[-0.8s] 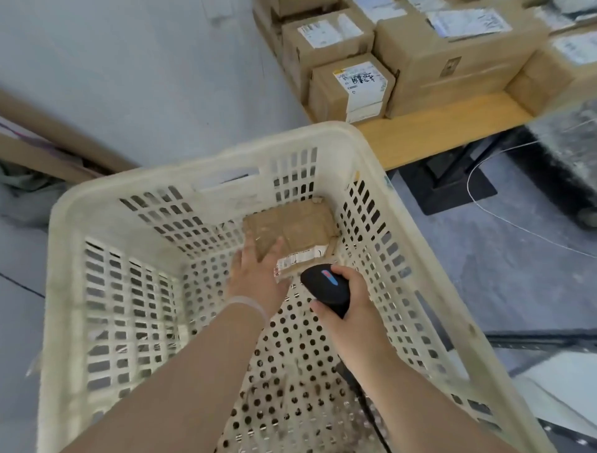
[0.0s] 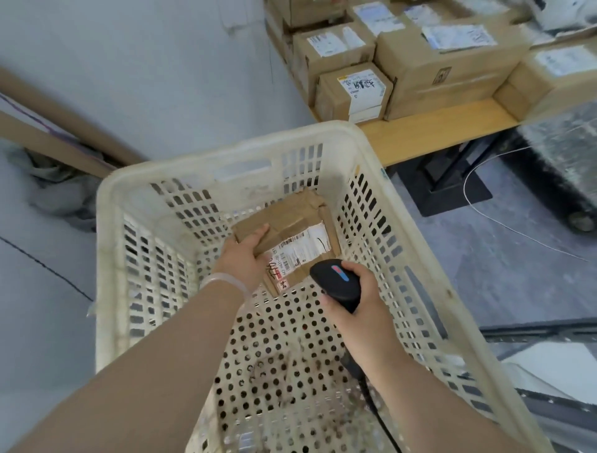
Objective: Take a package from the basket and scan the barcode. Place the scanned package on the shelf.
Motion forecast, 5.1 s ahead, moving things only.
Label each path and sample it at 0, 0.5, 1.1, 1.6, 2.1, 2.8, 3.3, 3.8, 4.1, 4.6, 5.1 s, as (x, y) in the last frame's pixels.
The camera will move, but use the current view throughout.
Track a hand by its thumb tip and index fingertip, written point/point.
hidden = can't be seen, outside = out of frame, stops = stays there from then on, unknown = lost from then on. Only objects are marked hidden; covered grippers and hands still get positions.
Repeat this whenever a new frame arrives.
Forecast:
small cardboard package with white label: (287, 241) (299, 358) hidden hidden hidden hidden hidden hidden hidden hidden hidden
black corded barcode scanner: (339, 288) outside hidden hidden hidden hidden hidden hidden hidden hidden hidden
left hand: (268, 251)/(267, 220) (249, 329)/(246, 259) unknown
right hand: (320, 297)/(339, 267) outside unknown

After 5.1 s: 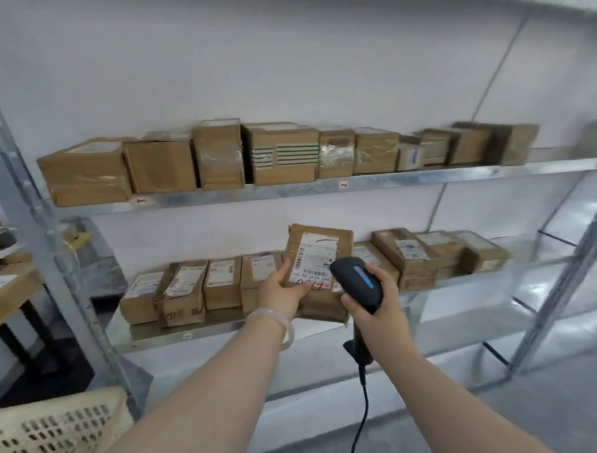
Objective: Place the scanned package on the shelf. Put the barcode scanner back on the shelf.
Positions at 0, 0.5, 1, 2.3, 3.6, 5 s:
small cardboard package with white label: (318, 271) (483, 252) (512, 234) (533, 226) (535, 222) hidden
black corded barcode scanner: (358, 290) (528, 268) (556, 247) (560, 232) (518, 241) (288, 347)
left hand: (310, 282)/(290, 256) (472, 261)/(445, 241) (507, 242)/(482, 225) (530, 240)/(502, 233) (519, 260)/(502, 228) (301, 377)/(297, 365)
right hand: (342, 296)/(365, 267) (511, 270)/(533, 250) (540, 247)/(563, 231) (549, 234)/(560, 223) (508, 247)/(517, 230) (289, 361)/(287, 332)

